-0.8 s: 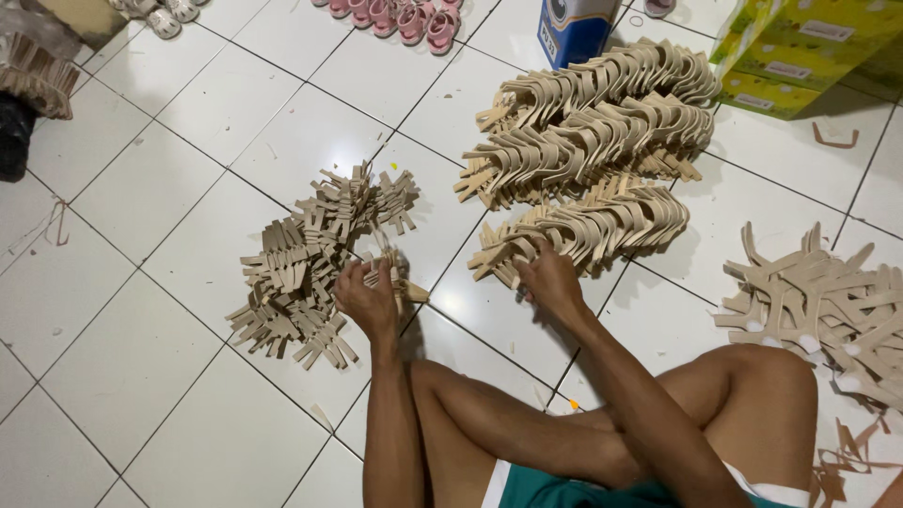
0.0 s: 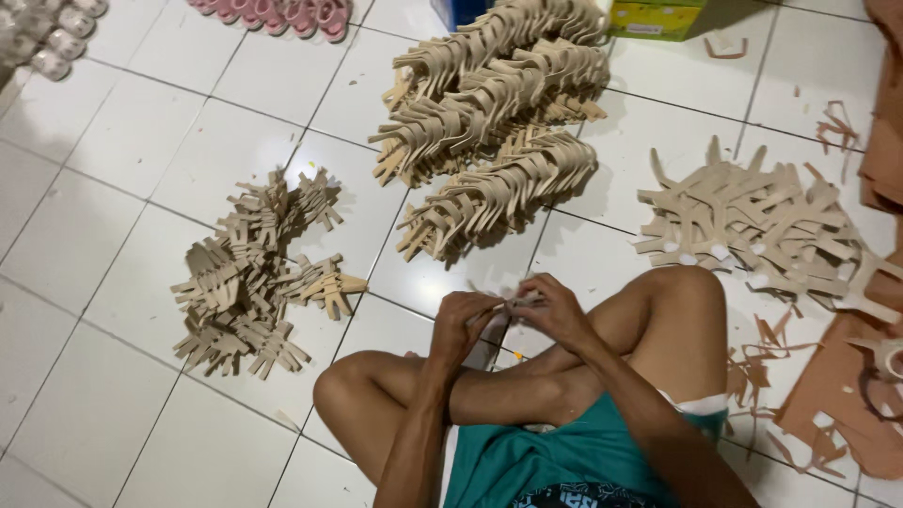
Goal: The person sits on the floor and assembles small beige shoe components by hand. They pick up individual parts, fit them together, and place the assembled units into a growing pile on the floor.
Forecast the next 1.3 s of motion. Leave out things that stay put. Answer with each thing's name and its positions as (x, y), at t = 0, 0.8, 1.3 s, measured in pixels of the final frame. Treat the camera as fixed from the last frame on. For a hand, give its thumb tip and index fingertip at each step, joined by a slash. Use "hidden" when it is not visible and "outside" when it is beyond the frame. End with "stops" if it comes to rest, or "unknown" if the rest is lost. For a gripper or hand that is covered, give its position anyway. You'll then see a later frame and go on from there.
beige woven shoe strap piece: (494, 308) (484, 291) (492, 297)
beige branched shoe strap: hidden (745, 193) (479, 284)
left hand: (492, 314)/(495, 298) (476, 323)/(483, 310) (470, 303)/(469, 289)
right hand: (519, 308)/(523, 285) (711, 204)/(741, 195) (510, 310)/(491, 279)

